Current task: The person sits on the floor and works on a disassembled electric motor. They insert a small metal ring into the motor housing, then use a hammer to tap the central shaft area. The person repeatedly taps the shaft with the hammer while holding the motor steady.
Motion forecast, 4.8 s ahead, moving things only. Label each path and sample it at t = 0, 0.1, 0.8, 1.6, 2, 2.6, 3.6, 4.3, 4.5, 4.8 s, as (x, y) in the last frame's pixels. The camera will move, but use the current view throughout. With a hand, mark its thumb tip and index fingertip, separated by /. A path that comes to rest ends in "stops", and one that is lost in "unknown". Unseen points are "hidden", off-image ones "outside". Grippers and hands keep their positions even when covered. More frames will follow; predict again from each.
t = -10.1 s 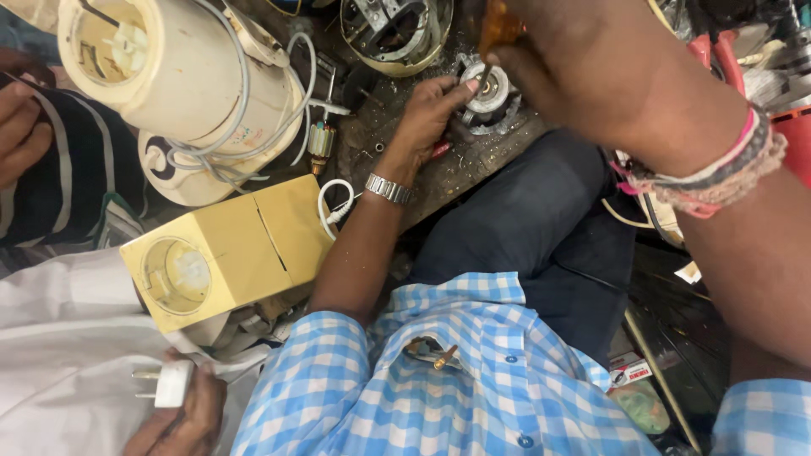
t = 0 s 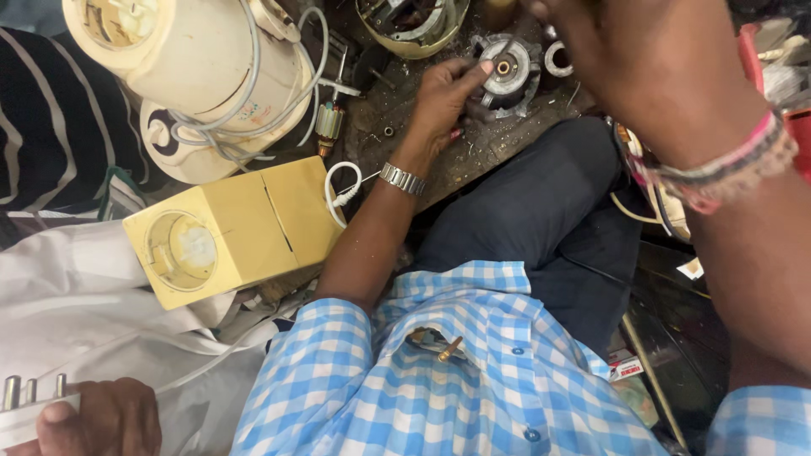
orange-handled screwdriver: hidden (535, 35) (543, 18) (552, 26) (555, 6) outside (733, 49) (616, 105) stops
left hand: (486, 64)/(488, 62) (485, 63)/(488, 63) (495, 67)/(495, 75) (492, 69)/(497, 74) (493, 67)/(495, 83) (496, 75)/(494, 93) (465, 177)/(462, 165) (415, 242)/(406, 231) (268, 286)/(295, 278) (274, 313)/(309, 319)

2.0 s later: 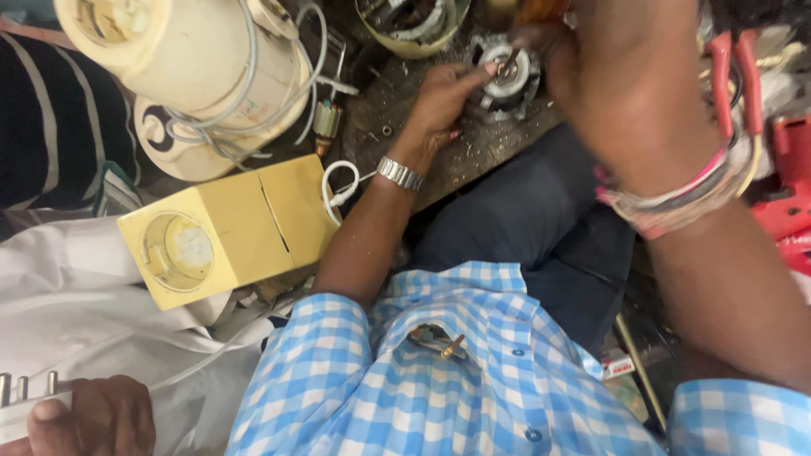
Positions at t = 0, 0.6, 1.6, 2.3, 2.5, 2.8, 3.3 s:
orange-handled screwdriver: (535, 15) outside (729, 50) (610, 108) stops
left hand: (491, 67)/(493, 82) (495, 74)/(493, 93) (461, 178)/(458, 166) (411, 243)/(403, 232) (264, 287)/(291, 278) (268, 314)/(303, 320) (303, 290)/(320, 318)
right hand: (544, 30)/(528, 5) (514, 34)/outside (694, 79)/(717, 59) (578, 136)/(576, 93) (406, 295)/(366, 241) (349, 344)/(301, 251) (352, 315)/(324, 264)

